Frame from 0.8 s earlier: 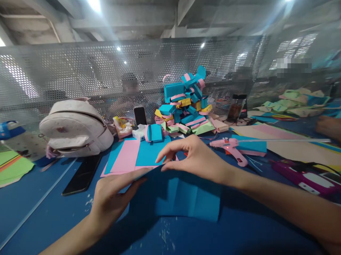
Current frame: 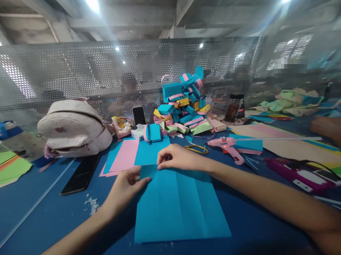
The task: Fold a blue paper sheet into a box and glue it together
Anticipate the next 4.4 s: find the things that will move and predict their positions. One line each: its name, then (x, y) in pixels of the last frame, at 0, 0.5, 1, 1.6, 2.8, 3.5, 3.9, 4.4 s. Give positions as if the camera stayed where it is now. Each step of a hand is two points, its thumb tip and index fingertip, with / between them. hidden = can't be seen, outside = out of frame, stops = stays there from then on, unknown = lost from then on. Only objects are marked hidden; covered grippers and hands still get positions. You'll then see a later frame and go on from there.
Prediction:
left hand: (154, 176)/(152, 179) (147, 183)/(154, 178) (148, 229)/(175, 222) (116, 253)/(143, 239) (184, 223)/(219, 230) (181, 232)/(210, 230) (131, 254)/(153, 229) (147, 238)/(154, 222)
right hand: (158, 169)/(160, 168) (155, 176)/(156, 172) (156, 174)/(157, 175) (157, 174)/(158, 176) (156, 174)/(158, 173) (156, 174)/(157, 174) (157, 176)/(157, 176) (160, 189)/(156, 181)

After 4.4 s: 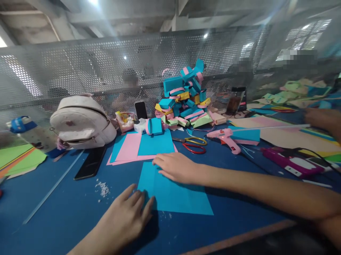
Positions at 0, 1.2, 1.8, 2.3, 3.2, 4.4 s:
creased blue paper sheet: (172, 186) (162, 170) (160, 168) stops
left hand: (149, 209)/(155, 198) (152, 192)/(152, 195) (150, 183)/(146, 187) (146, 173)/(144, 185) (146, 173)/(153, 181) (151, 185)/(152, 192)
right hand: (160, 173)/(156, 167) (183, 182)/(187, 187) (175, 176)/(183, 179) stops

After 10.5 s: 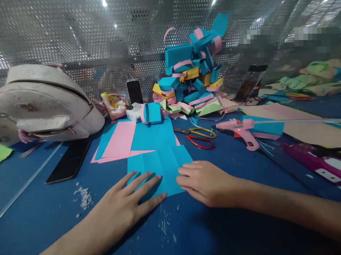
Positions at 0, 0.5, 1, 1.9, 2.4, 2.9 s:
left hand: (146, 204)/(166, 195) (115, 219)/(139, 199) (138, 195)/(134, 205) (137, 193)/(136, 203) (138, 189)/(142, 193) (140, 201)/(159, 194)
right hand: (183, 187)/(187, 189) (185, 187)/(188, 190) (161, 193)/(167, 192) (167, 190)/(170, 192) (164, 190)/(169, 190) (170, 188)/(174, 187)

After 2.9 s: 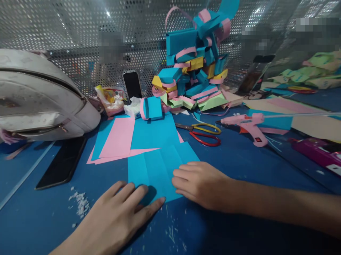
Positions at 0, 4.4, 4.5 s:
right hand: (176, 190)/(181, 189) (232, 180)/(213, 179) (221, 181)/(211, 182)

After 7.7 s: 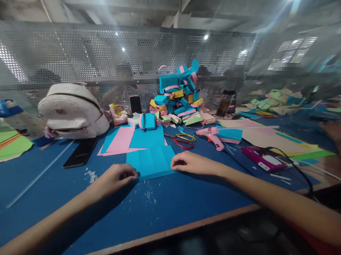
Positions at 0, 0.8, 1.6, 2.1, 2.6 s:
left hand: (137, 176)/(137, 179) (139, 171)/(133, 178) (138, 174)/(151, 173) (121, 183)/(134, 182) (121, 179)/(133, 180)
right hand: (173, 168)/(174, 172) (155, 173)/(157, 173) (155, 174)/(155, 170) (153, 171)/(144, 175) (180, 170)/(171, 169)

